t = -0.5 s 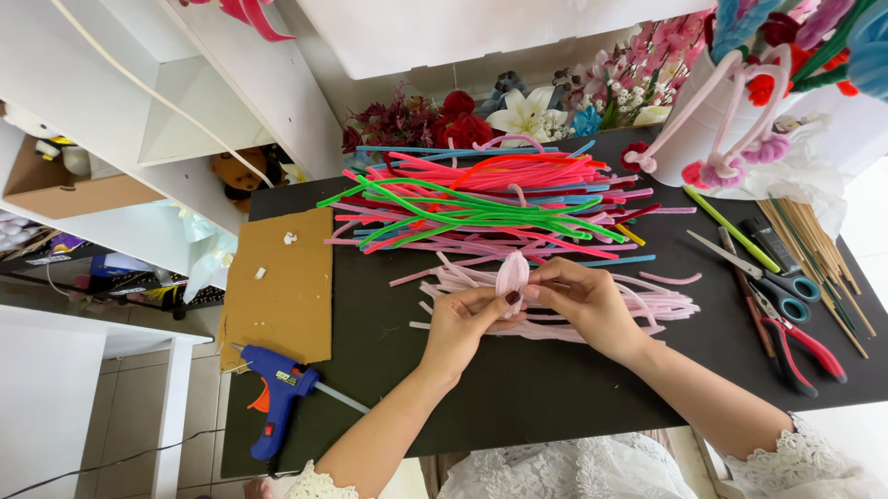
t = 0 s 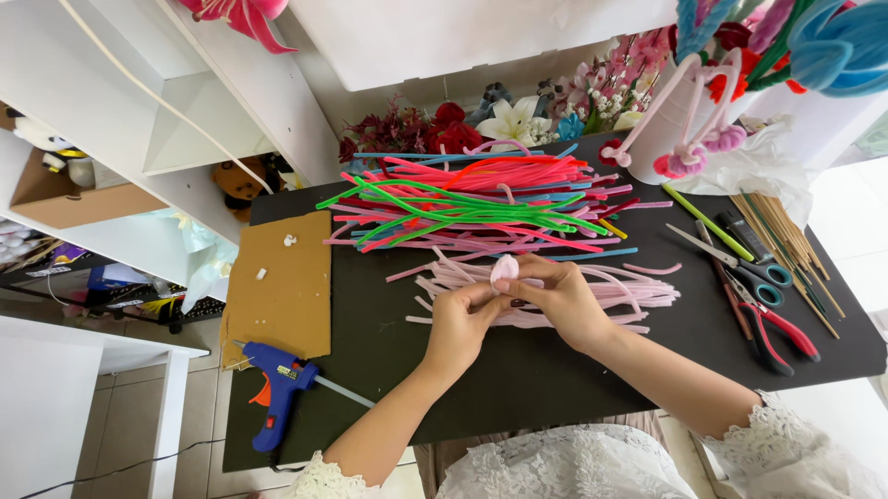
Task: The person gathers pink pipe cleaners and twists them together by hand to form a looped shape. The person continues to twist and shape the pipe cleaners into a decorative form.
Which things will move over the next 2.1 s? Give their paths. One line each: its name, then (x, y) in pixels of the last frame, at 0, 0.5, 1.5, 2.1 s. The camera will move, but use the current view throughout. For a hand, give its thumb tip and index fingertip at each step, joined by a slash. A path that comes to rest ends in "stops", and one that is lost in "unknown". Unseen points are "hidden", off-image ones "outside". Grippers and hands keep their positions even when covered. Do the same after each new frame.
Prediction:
looped pale pink pipe cleaner shape: (505, 270) (521, 282) (503, 290) (506, 293)
left hand: (522, 297)/(522, 292) (502, 334)/(480, 254) (520, 293)/(522, 269) (517, 296)/(518, 280)
right hand: (495, 288)/(490, 278) (523, 295)/(524, 308) (533, 284)/(523, 278) (529, 299)/(521, 285)

